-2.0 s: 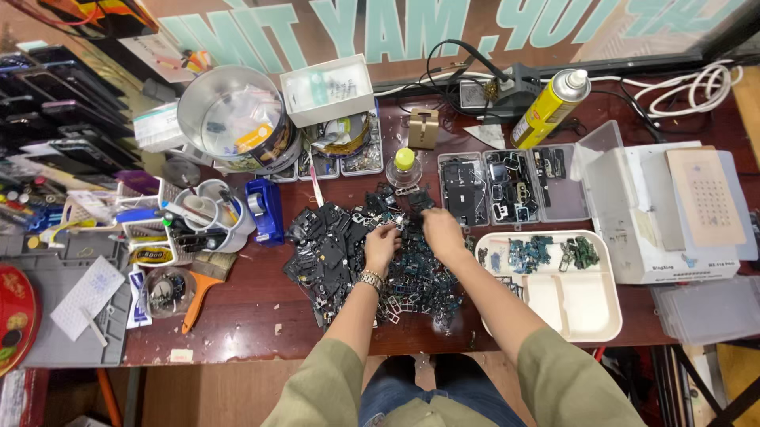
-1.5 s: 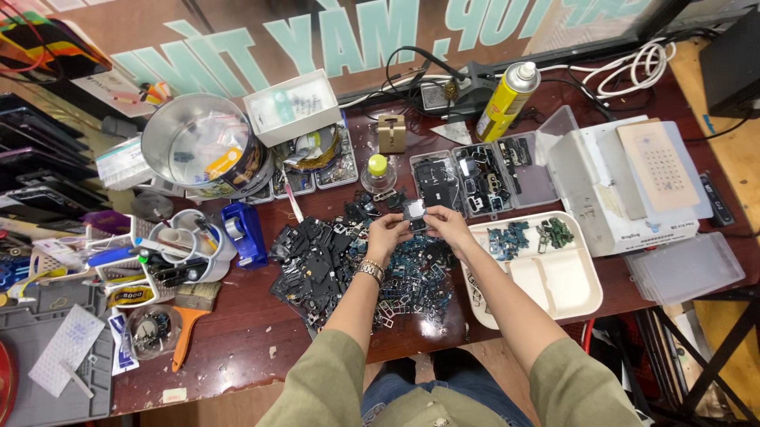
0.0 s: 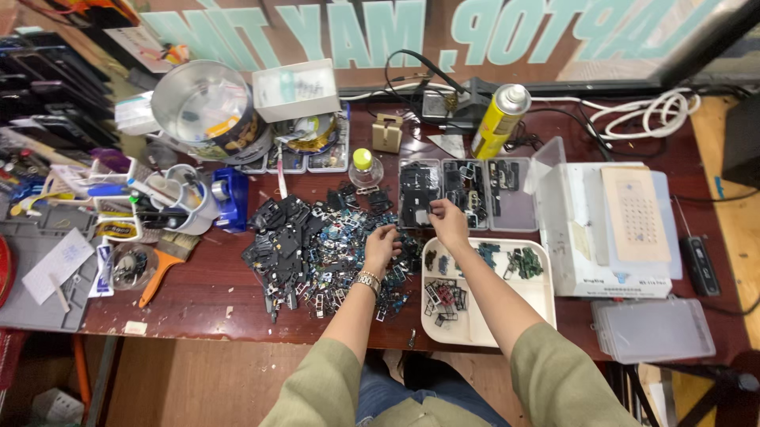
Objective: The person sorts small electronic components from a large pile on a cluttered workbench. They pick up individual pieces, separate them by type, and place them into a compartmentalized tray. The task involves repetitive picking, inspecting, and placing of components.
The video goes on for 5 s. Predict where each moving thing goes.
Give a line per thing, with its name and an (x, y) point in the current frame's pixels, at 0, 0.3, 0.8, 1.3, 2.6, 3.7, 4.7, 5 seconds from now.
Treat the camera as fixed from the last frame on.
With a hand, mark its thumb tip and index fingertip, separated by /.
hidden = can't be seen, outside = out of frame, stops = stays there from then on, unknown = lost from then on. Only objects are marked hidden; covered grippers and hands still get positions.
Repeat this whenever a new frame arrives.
black plate with silver patch: (420, 216) (409, 215) (403, 214) (403, 214) hidden hidden hidden hidden
flat black phone plate: hidden hidden hidden hidden (403, 220) (407, 189) (405, 208) (405, 208)
left hand: (394, 231)/(395, 227) (381, 226)/(386, 224) (338, 225)/(338, 224) (288, 255)/(277, 236) (375, 226)/(374, 215) (397, 207)/(399, 188) (286, 244)/(286, 238) (297, 261)/(278, 241)
right hand: (429, 214)/(433, 203) (420, 224)/(412, 212) (357, 228)/(358, 220) (311, 245)/(312, 239) (418, 228)/(419, 219) (418, 189)/(423, 170) (348, 242)/(354, 226) (322, 261)/(317, 255)

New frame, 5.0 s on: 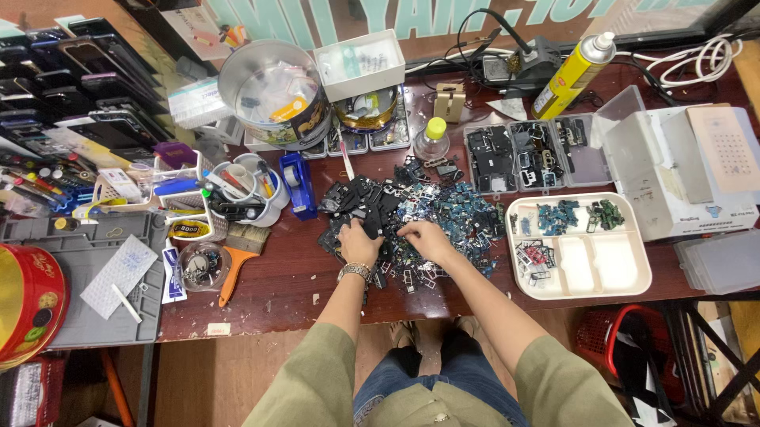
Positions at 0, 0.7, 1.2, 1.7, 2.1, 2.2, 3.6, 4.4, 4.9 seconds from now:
black shield plate with silver edge: hidden hidden (396, 208) (483, 193) (492, 175) (484, 176) (491, 177) stops
left hand: (382, 240)/(360, 221) (371, 219)/(364, 219) (380, 213)/(384, 211) (435, 205)/(436, 201) (466, 191)/(465, 179) (475, 187)/(471, 174) (384, 222)/(384, 219) (429, 216)/(430, 213) (403, 201)/(399, 198)
right hand: (407, 237)/(400, 232) (390, 235)/(386, 230) (409, 210)/(406, 209) (490, 196)/(495, 187) (504, 183)/(509, 159) (498, 186)/(495, 160) (415, 236)/(410, 222) (445, 203)/(440, 205) (451, 204)/(449, 205)

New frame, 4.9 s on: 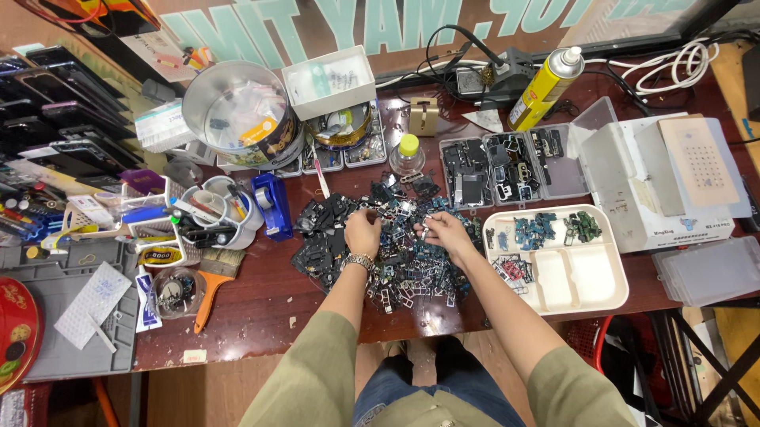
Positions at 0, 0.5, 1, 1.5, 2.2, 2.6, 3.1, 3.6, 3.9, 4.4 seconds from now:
small black and silver camera frame: (423, 229) (413, 226) (412, 214) (440, 224) (503, 208) (540, 191) (547, 170) hidden hidden hidden
left hand: (379, 218)/(375, 216) (376, 215)/(371, 211) (395, 225)/(395, 220) (400, 223)/(399, 218) (494, 213)/(493, 209) (533, 197)/(532, 193) (541, 191)/(543, 177) (520, 190)/(525, 187) (448, 209)/(454, 207) (379, 229)/(376, 221)
right hand: (428, 219)/(426, 220) (417, 218)/(413, 213) (409, 224)/(413, 211) (431, 230)/(435, 224) (496, 214)/(497, 205) (536, 196)/(538, 189) (556, 174)/(556, 161) (539, 179)/(535, 173) (470, 210)/(466, 202) (419, 242)/(414, 220)

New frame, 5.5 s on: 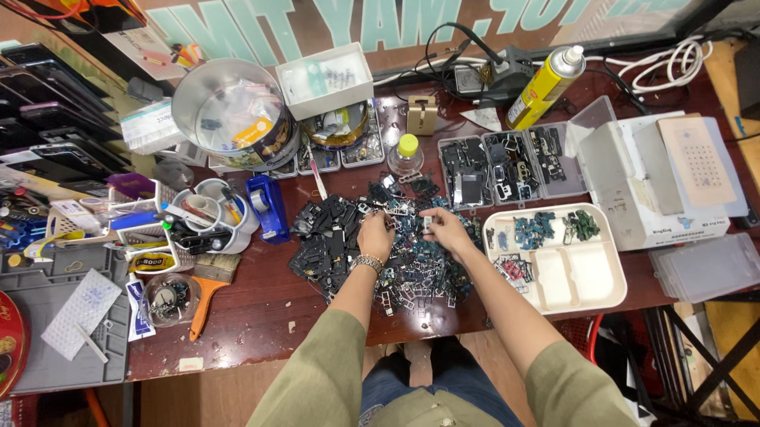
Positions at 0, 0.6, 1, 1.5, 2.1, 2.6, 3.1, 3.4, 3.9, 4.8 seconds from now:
small silver SIM tray: (426, 223) (443, 237) (439, 247) (438, 236) (465, 229) (503, 235) (527, 262) hidden hidden hidden
left hand: (391, 230)/(387, 222) (414, 275)/(412, 263) (406, 243)/(403, 236) (422, 240)/(422, 233) (459, 239)/(457, 232) (496, 238)/(493, 231) (515, 241)/(514, 238) (489, 238)/(493, 237) (398, 240)/(403, 239) (380, 254)/(382, 252)
right hand: (430, 226)/(421, 216) (441, 232)/(436, 226) (446, 243)/(441, 236) (446, 234)/(441, 226) (469, 237)/(471, 224) (513, 237)/(507, 230) (534, 270)/(530, 265) (517, 246)/(520, 239) (438, 266)/(435, 255) (414, 299)/(397, 283)

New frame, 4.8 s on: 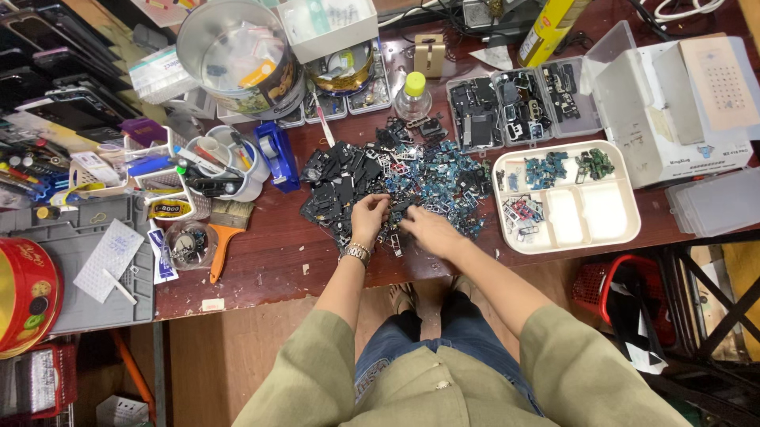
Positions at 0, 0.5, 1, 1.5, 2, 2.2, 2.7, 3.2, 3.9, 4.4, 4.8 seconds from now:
small metal SIM tray: hidden (420, 217) (425, 203) (429, 191) (492, 198) (512, 207) hidden hidden hidden hidden hidden
small blue circuit board: hidden hidden hidden hidden hidden hidden hidden hidden hidden (438, 163) (505, 169)
left hand: (386, 199)/(389, 197) (401, 228)/(403, 223) (398, 212)/(396, 208) (421, 193)/(422, 190) (482, 196)/(484, 192) (479, 193)/(482, 191) (399, 180)/(397, 177) (407, 171)/(406, 169) (411, 176)/(403, 175) (430, 168)/(429, 166) (496, 175)/(497, 173)
right hand: (420, 241)/(403, 225) (430, 223)/(427, 212) (420, 227)/(424, 221) (443, 189)/(444, 189) (497, 201)/(500, 199) (513, 218)/(524, 203) (444, 180)/(443, 172) (437, 176)/(441, 166) (430, 178)/(436, 168) (444, 166)/(444, 156) (508, 179)/(513, 164)

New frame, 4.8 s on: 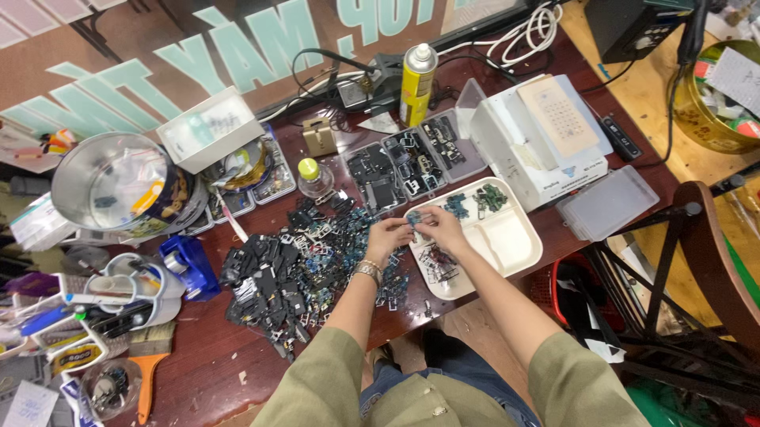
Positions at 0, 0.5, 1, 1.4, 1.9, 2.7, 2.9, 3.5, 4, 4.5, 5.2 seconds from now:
small dark SIM tray: hidden hidden hidden hidden hidden (351, 238) (357, 238) (425, 245) (452, 244) hidden hidden
left hand: (408, 226)/(408, 222) (391, 220)/(394, 217) (337, 243)/(333, 241) (344, 241)/(329, 235) (340, 247)/(329, 242) (347, 241)/(347, 237) (349, 238)/(350, 234) (419, 247)/(423, 243) (419, 246)/(425, 243) (378, 241)/(382, 239) (312, 248)/(311, 243)
right hand: (417, 228)/(418, 212) (420, 213)/(423, 199) (369, 247)/(365, 237) (366, 245)/(365, 236) (354, 250)/(352, 241) (356, 236)/(353, 231) (363, 242)/(361, 236) (430, 244)/(429, 241) (457, 245)/(455, 241) (391, 238)/(387, 231) (351, 240)/(353, 234)

